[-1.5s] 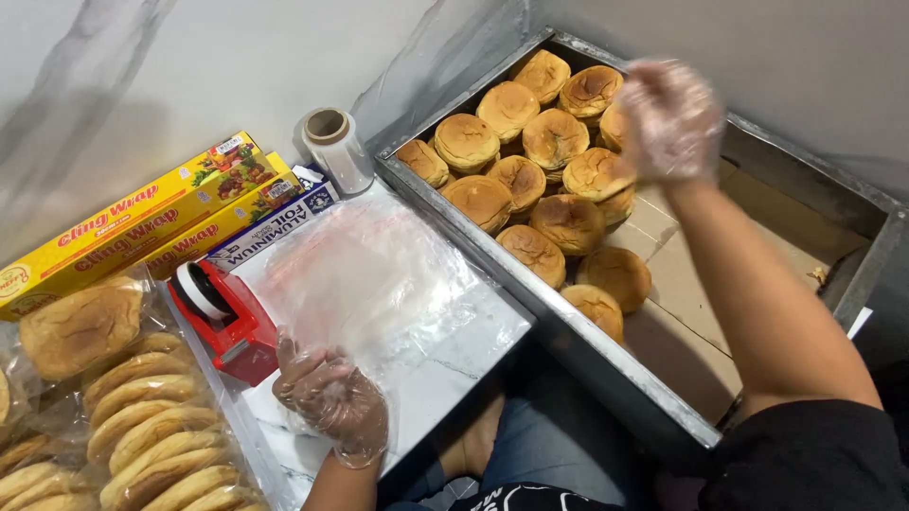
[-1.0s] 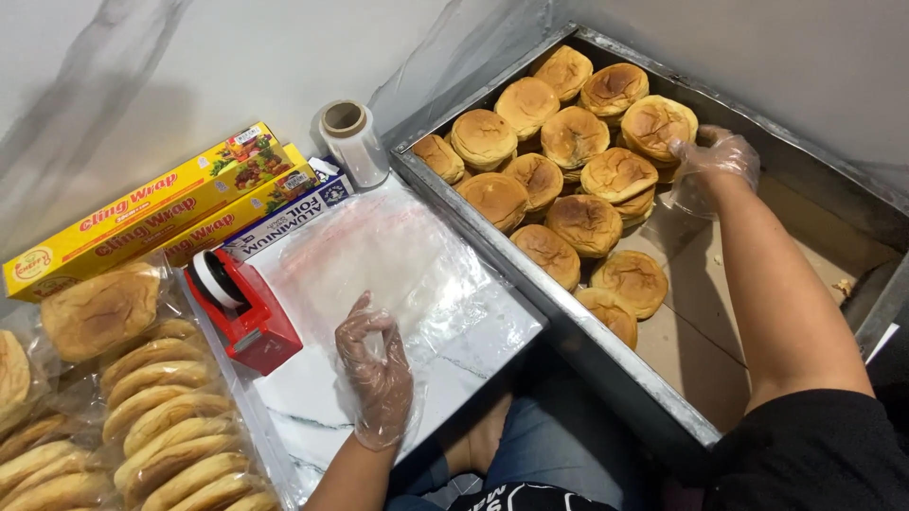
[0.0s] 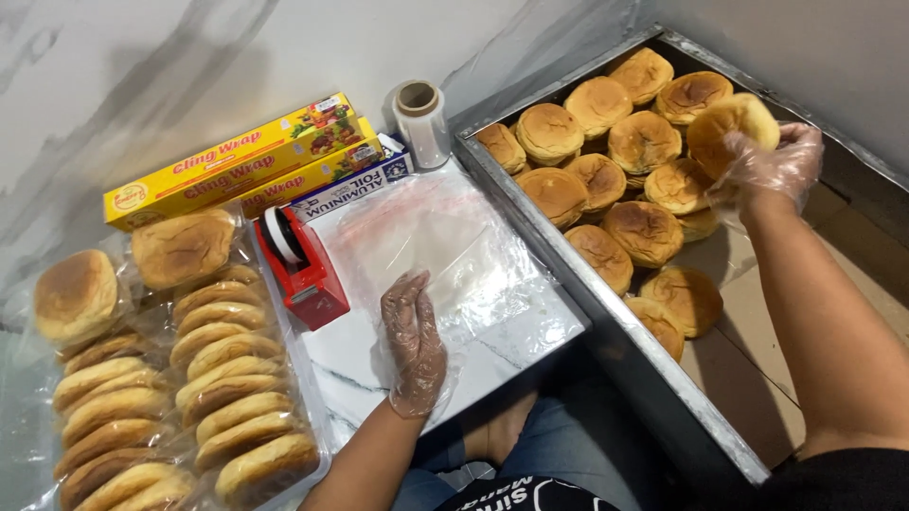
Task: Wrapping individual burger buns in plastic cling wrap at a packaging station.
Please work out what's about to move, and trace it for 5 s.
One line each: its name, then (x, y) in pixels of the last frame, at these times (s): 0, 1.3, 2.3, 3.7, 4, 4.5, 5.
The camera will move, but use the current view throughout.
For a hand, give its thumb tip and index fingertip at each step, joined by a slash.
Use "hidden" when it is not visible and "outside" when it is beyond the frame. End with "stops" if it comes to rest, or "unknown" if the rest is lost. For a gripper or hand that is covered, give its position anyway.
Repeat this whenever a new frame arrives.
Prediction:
golden burger bun: (731, 135) (491, 269) (470, 279) (466, 300) (466, 323) (431, 301) (407, 292)
clear plastic wrapper: (476, 291) (479, 283) (466, 283) (466, 309) (472, 324) (450, 297) (434, 289)
left hand: (421, 298)/(422, 276) (492, 335)/(506, 290) (417, 307)/(346, 268) (442, 310)/(441, 276) (467, 332)/(472, 302) (436, 301)/(444, 284) (407, 289)/(413, 274)
right hand: (730, 141)/(775, 134) (519, 317)/(513, 287) (518, 305)/(498, 269) (509, 315)/(487, 287) (505, 326)/(493, 309) (529, 280)/(512, 237) (553, 261)/(556, 225)

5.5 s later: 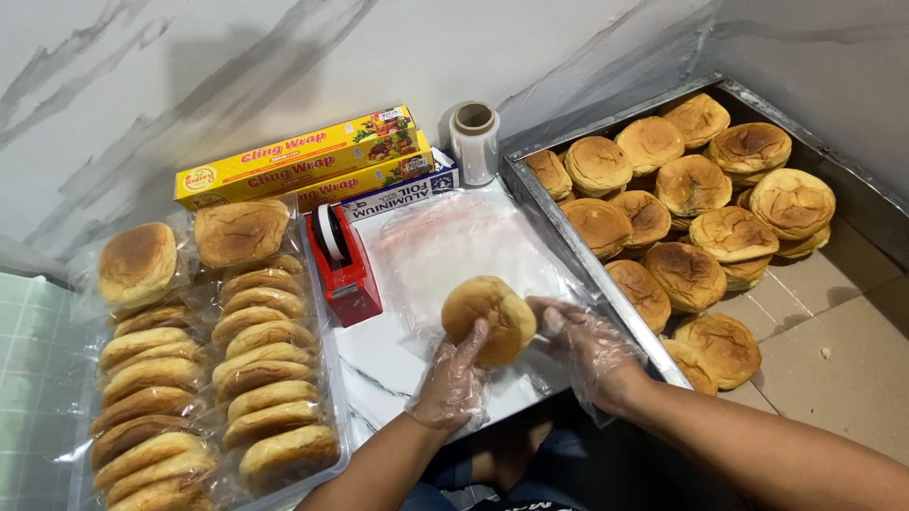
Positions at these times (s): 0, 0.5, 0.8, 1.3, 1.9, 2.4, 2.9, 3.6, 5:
golden burger bun: (489, 319) (529, 332) (520, 349) (499, 350) (502, 332) (509, 322) (513, 332) (516, 343) (494, 351)
clear plastic wrapper: (494, 326) (525, 315) (516, 332) (500, 337) (502, 332) (509, 325) (513, 324) (516, 335) (497, 354)
left hand: (487, 321)/(502, 301) (489, 326)/(473, 293) (483, 316)/(488, 311) (453, 310)/(472, 314) (463, 323)/(460, 307) (468, 313)/(470, 312) (461, 307)/(479, 333) (465, 341)/(472, 302) (510, 354)/(517, 321)
right hand: (550, 319)/(525, 312) (571, 283)/(556, 279) (549, 302)/(535, 301) (536, 320)/(538, 317) (553, 318)/(542, 310) (556, 300)/(549, 310) (556, 303)/(552, 317) (568, 308)/(573, 272) (526, 352)/(523, 348)

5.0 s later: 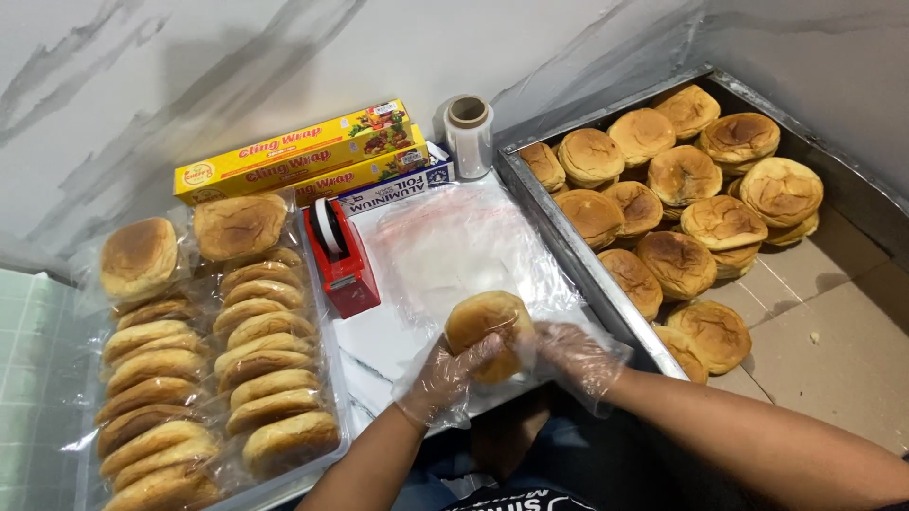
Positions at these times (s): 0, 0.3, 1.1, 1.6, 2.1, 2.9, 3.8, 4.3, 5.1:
golden burger bun: (489, 335) (507, 355) (486, 326) (453, 388) (152, 347) (221, 220) (228, 224) stops
clear plastic wrapper: (491, 338) (510, 355) (489, 329) (457, 393) (162, 344) (226, 219) stops
left hand: (503, 336)/(511, 305) (531, 351)/(532, 341) (503, 322)/(493, 315) (435, 379)/(452, 349) (115, 367)/(146, 333) (215, 216)/(218, 237) (256, 351)/(239, 282) (458, 283)/(461, 253) (476, 310)/(464, 283)
right hand: (521, 338)/(518, 335) (532, 313)/(506, 320) (509, 378)/(499, 342) (514, 367)/(497, 313) (513, 344)/(500, 309) (511, 342)/(504, 315) (520, 332)/(510, 321) (513, 350)/(512, 342) (517, 349)/(515, 342)

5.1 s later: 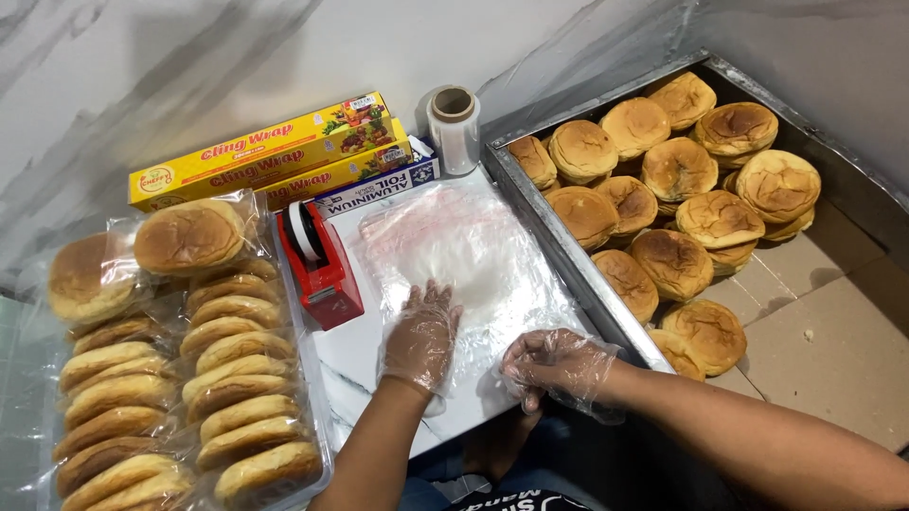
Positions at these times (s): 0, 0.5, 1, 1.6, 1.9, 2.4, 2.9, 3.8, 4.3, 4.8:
clear plastic wrapper: (480, 291) (480, 316) (490, 333) (507, 355) (513, 358) (545, 404) (561, 400) (505, 350) (506, 371) (503, 372)
left hand: (464, 328)/(451, 297) (501, 339)/(493, 309) (464, 304)/(427, 262) (474, 307)/(472, 302) (470, 308)/(467, 305) (487, 322)/(489, 332) (504, 339)/(511, 349) (435, 323)/(461, 276) (548, 406)/(544, 330) (539, 404)/(553, 375)
right hand: (508, 372)/(505, 363) (567, 271)/(523, 283) (526, 322)/(525, 307) (537, 308)/(532, 295) (535, 306)/(533, 303) (549, 326)/(542, 330) (566, 295)/(544, 339) (546, 378)/(536, 357) (524, 375)/(508, 358) (504, 372)/(493, 319)

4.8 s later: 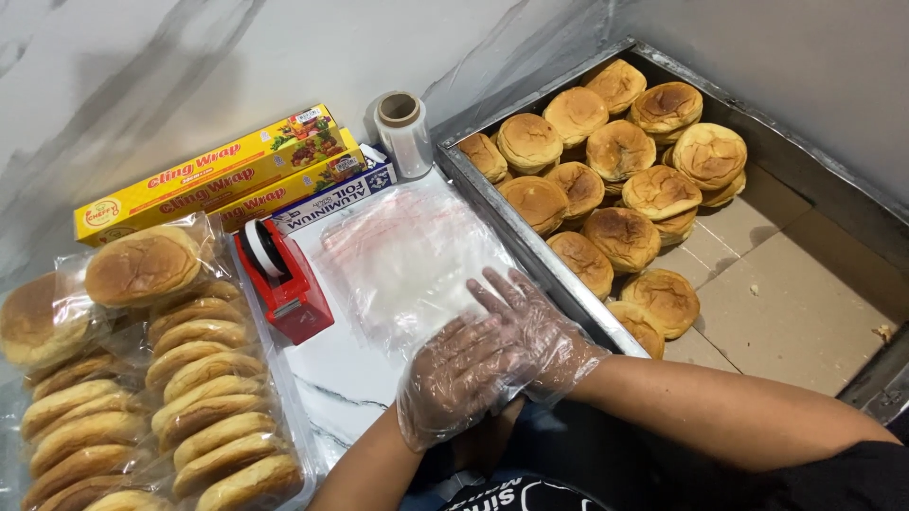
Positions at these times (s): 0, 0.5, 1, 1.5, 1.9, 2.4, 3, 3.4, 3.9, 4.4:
dark-topped burger bun: (622, 237) (622, 237) (619, 241) (618, 233) (627, 206) (504, 316) (476, 281) (472, 277) (474, 274) (460, 281)
clear plastic wrapper: (469, 355) (444, 325) (479, 327) (470, 317) (469, 321) (446, 332) (464, 302) (459, 293) (468, 289) (458, 293)
left hand: (504, 379)/(512, 348) (401, 329)/(399, 289) (436, 308)/(437, 281) (422, 303)/(423, 273) (421, 306)/(419, 275) (439, 313)/(442, 278) (504, 346)/(508, 304) (450, 312)/(413, 287) (434, 299)/(392, 261) (458, 304)/(431, 275)
right hand: (474, 358)/(458, 308) (525, 308)/(512, 285) (610, 242)/(647, 216) (619, 232)/(649, 213) (622, 201)/(647, 182) (514, 296)/(508, 291) (508, 311)/(506, 280) (489, 309)/(487, 269) (498, 310)/(497, 265) (497, 297)/(500, 258)

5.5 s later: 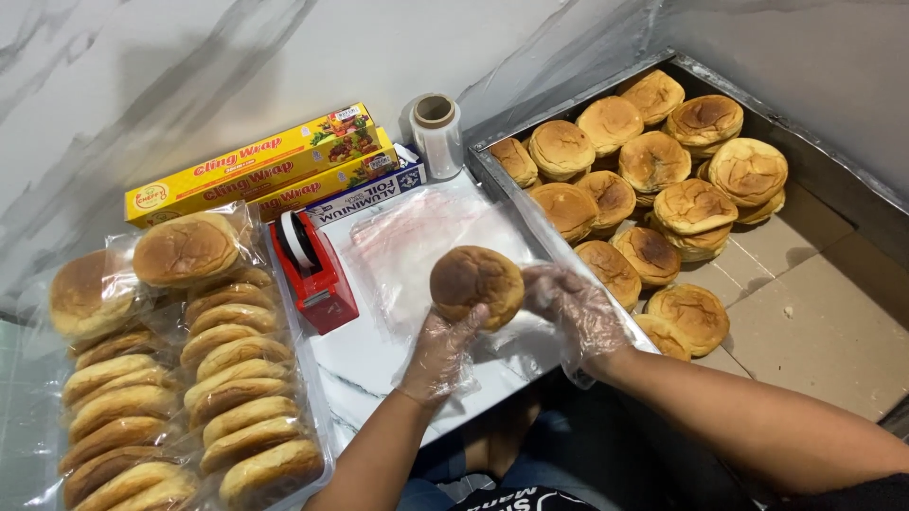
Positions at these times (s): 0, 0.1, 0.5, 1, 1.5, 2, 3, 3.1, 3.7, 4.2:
dark-topped burger bun: (476, 287) (488, 298) (511, 319) (503, 319) (482, 318) (479, 318) (486, 344) (486, 344) (481, 349) (492, 333)
clear plastic wrapper: (480, 298) (488, 305) (504, 316) (495, 309) (479, 308) (479, 318) (486, 328) (486, 328) (480, 337) (488, 338)
left hand: (481, 299)/(468, 272) (475, 293)/(453, 269) (470, 293)/(470, 281) (453, 288)/(455, 292) (426, 285)/(432, 293) (424, 292)/(431, 299) (438, 308)/(412, 312) (439, 311)/(413, 312) (453, 322)/(428, 312) (444, 306)/(408, 290)
right hand: (539, 282)/(524, 267) (550, 271)/(538, 266) (541, 278)/(535, 276) (549, 276)/(542, 271) (522, 287)/(522, 287) (519, 300)/(519, 299) (527, 315)/(528, 288) (531, 319)/(527, 286) (485, 367)/(478, 332) (501, 354)/(496, 294)

